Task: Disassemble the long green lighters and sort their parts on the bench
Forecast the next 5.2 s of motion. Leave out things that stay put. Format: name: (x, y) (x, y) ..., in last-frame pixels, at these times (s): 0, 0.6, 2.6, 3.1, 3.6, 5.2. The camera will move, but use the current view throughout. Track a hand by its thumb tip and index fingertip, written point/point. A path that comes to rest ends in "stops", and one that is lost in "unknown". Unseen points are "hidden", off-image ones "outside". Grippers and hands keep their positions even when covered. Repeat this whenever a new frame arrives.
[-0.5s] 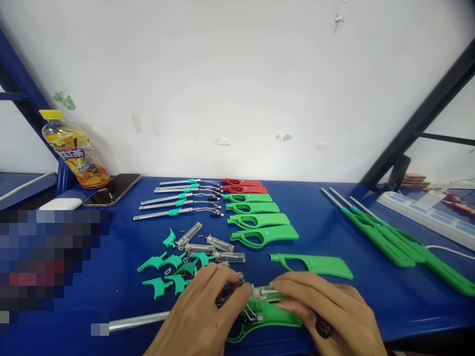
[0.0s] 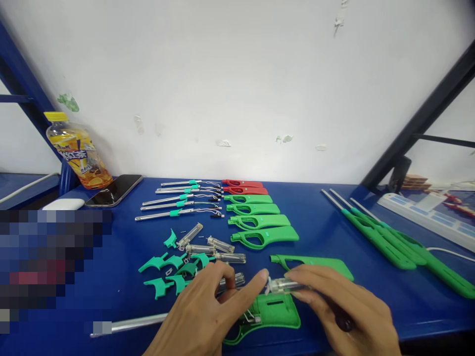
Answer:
clear lighter fuel tank: (283, 286) (268, 302) (257, 275) stops
metal lighter nozzle tube with teal collar and wires: (154, 319) (154, 319) hidden hidden (170, 306) (167, 246)
open green lighter casing half: (260, 313) (260, 318) (254, 312) (252, 311) (253, 310) (248, 306)
left hand: (216, 298)/(261, 277) (222, 293)/(243, 309) unknown
right hand: (296, 289)/(288, 281) (281, 308)/(272, 295) (274, 320)/(270, 294) (276, 320)/(270, 294) (274, 319)/(268, 295) (276, 314)/(267, 292)

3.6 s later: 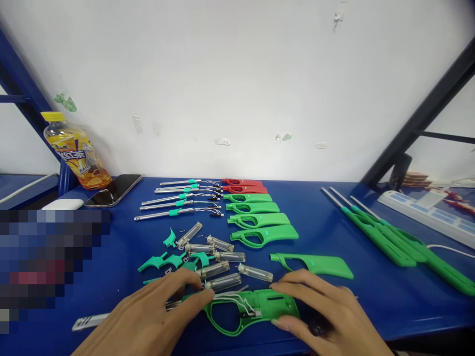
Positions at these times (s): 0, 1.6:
metal lighter nozzle tube with teal collar and wires: (169, 306) (165, 245)
left hand: (164, 307)/(219, 285) (171, 253)/(178, 241)

